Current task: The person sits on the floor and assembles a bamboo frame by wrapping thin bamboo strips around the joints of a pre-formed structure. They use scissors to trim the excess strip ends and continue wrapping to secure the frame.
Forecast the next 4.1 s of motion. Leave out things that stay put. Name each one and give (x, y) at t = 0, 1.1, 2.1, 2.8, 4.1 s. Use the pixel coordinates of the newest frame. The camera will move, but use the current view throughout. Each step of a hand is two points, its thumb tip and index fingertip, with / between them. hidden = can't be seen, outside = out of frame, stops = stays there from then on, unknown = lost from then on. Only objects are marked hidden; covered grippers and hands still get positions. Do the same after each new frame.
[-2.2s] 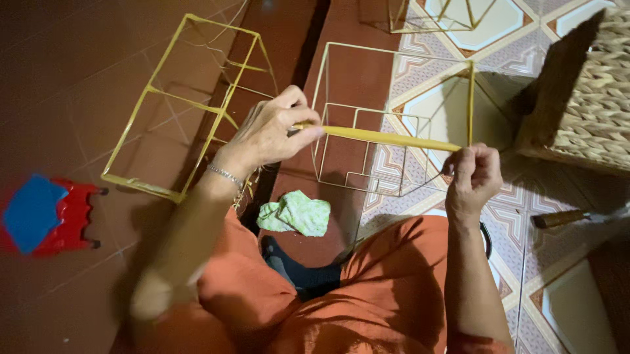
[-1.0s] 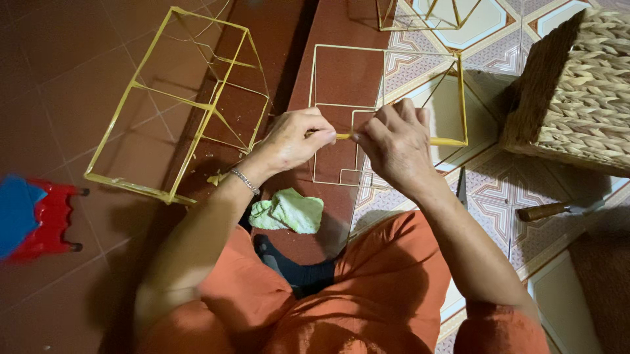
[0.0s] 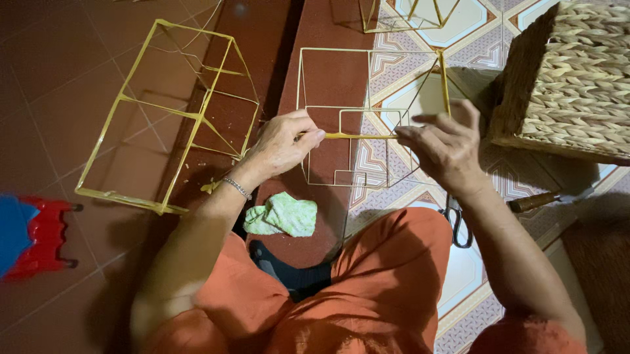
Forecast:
thin pale box-shaped frame: (370, 113) (369, 114) (374, 111) (373, 110) (393, 112)
roll of yellow tape: (305, 137) (305, 146) hidden (283, 165) (342, 110)
left hand: (321, 135)/(314, 143) (325, 149)/(326, 153) (328, 147)/(322, 138) (282, 149)/(290, 149) (322, 116)/(329, 126)
right hand: (394, 136)/(404, 132) (415, 138)/(421, 121) (336, 146)/(352, 148) (332, 140)/(350, 141) (384, 75)/(386, 81)

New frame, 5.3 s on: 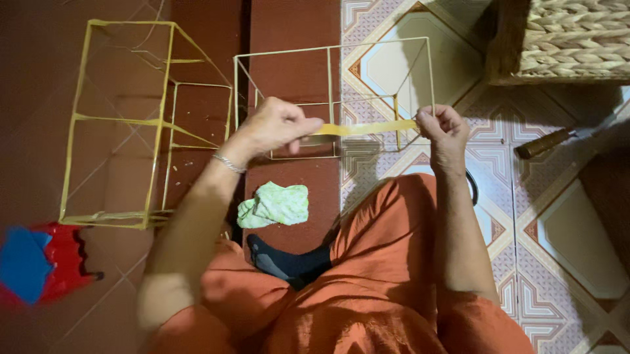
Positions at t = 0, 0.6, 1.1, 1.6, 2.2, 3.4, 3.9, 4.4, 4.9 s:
thin pale box-shaped frame: (335, 98) (346, 98) (341, 95) (341, 97) (340, 97) (351, 95) stops
roll of yellow tape: (315, 136) (230, 145) (223, 144) (228, 140) hidden hidden hidden hidden hidden
left hand: (316, 123)/(305, 139) (228, 133)/(224, 137) (242, 135)/(222, 134) (238, 133)/(229, 129) (256, 141)/(252, 142) (283, 154)/(280, 150) (289, 156)/(282, 157) stops
right hand: (422, 115)/(423, 114) (431, 112)/(431, 113) (431, 111)/(433, 111) (430, 113)/(431, 113) (437, 97)/(435, 97) (446, 97)/(450, 97) (363, 128)/(361, 121) (340, 135)/(336, 133) (306, 146)/(317, 140)

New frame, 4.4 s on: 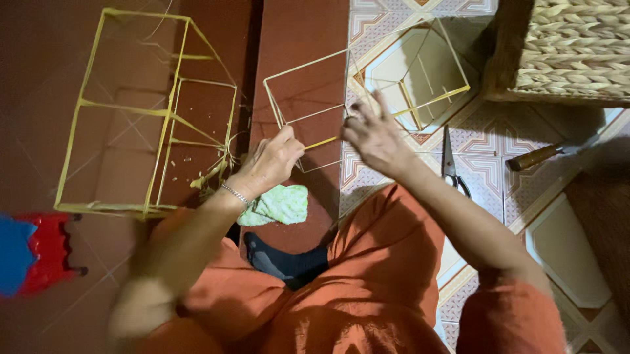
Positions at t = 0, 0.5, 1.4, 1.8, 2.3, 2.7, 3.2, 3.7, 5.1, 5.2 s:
right hand: (351, 136)/(347, 134) (317, 145)/(328, 139) (447, 97)/(443, 81) (446, 96)/(442, 93) (439, 100)/(435, 94) (393, 118)/(391, 106) (384, 118)/(381, 122) (387, 118)/(393, 105) (372, 122)/(367, 128) (372, 125)/(359, 121)

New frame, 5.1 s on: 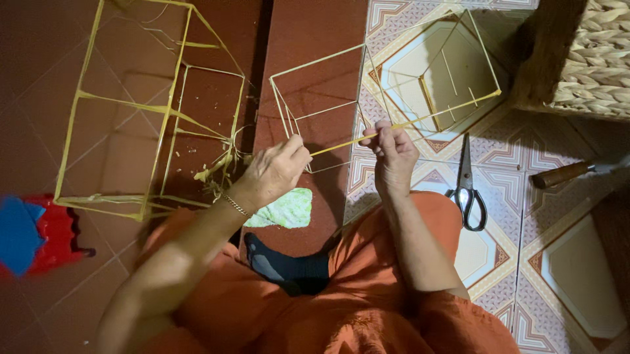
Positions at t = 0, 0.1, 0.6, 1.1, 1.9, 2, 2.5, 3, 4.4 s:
thin pale box-shaped frame: (382, 90) (383, 90) (386, 89) (378, 90) (383, 88) (385, 88) (321, 56) (351, 65) (367, 73)
roll of yellow tape: hidden hidden hidden (281, 161) (297, 172) (300, 170) (301, 82) (370, 107) (251, 92)
left hand: (304, 157)/(299, 160) (300, 158)/(297, 160) (311, 156)/(303, 143) (290, 173)/(288, 157) (306, 156)/(296, 169) (310, 155)/(294, 167) (217, 94)/(273, 98) (343, 108)/(351, 113) (265, 98)/(247, 84)
right hand: (386, 128)/(380, 134) (385, 132)/(372, 125) (325, 160)/(321, 157) (301, 148)/(303, 147) (302, 142)/(311, 138) (306, 140)/(312, 136) (401, 28)/(403, 27) (446, 83)/(453, 89) (457, 89)/(463, 94)

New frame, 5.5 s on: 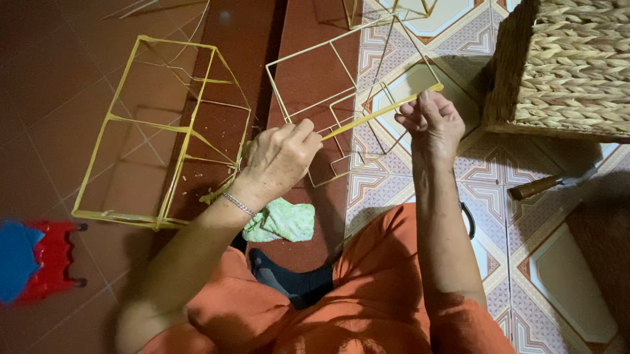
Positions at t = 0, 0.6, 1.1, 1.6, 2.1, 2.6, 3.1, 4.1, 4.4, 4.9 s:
left hand: (315, 145)/(307, 146) (322, 148)/(309, 142) (323, 148)/(310, 143) (315, 140)/(326, 128) (326, 143)/(314, 144) (325, 142)/(311, 144) (327, 144)/(312, 147) (329, 149)/(309, 143) (322, 149)/(310, 145) (312, 144)/(310, 122)
right hand: (428, 93)/(425, 97) (380, 113)/(381, 107) (376, 115)/(371, 113) (375, 113)/(369, 118) (353, 125)/(355, 119) (414, 102)/(414, 85) (420, 93)/(413, 93) (366, 126)/(361, 114) (360, 123)/(356, 126) (329, 148)/(328, 136)

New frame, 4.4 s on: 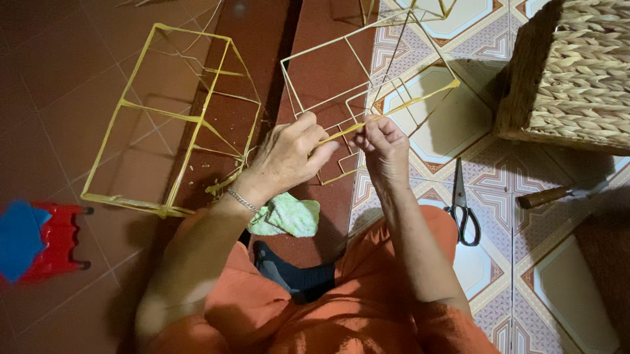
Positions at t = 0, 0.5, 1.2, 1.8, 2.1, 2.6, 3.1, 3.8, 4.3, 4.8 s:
thin pale box-shaped frame: (368, 96) (363, 94) (360, 102) (372, 95) (344, 119) (340, 137) (337, 136) (348, 133) (346, 131) (349, 128)
roll of yellow tape: hidden hidden (296, 162) (299, 150) (359, 117) (385, 167) (330, 178) (261, 190) (242, 186) hidden
left hand: (332, 147)/(320, 142) (321, 141)/(321, 119) (285, 157)/(287, 165) (284, 131)/(286, 165) (325, 125)/(345, 122) (377, 163)/(382, 162) (327, 168)/(324, 177) (259, 179)/(253, 185) (262, 177)/(239, 183) (262, 168)/(265, 165)
right hand: (371, 122)/(367, 125) (339, 146)/(338, 133) (317, 140)/(324, 139) (343, 96)/(347, 101) (429, 77)/(427, 79) (434, 142)/(432, 145) (430, 142)/(430, 145) (437, 134)/(439, 140) (437, 131)/(438, 137) (441, 129)/(443, 133)

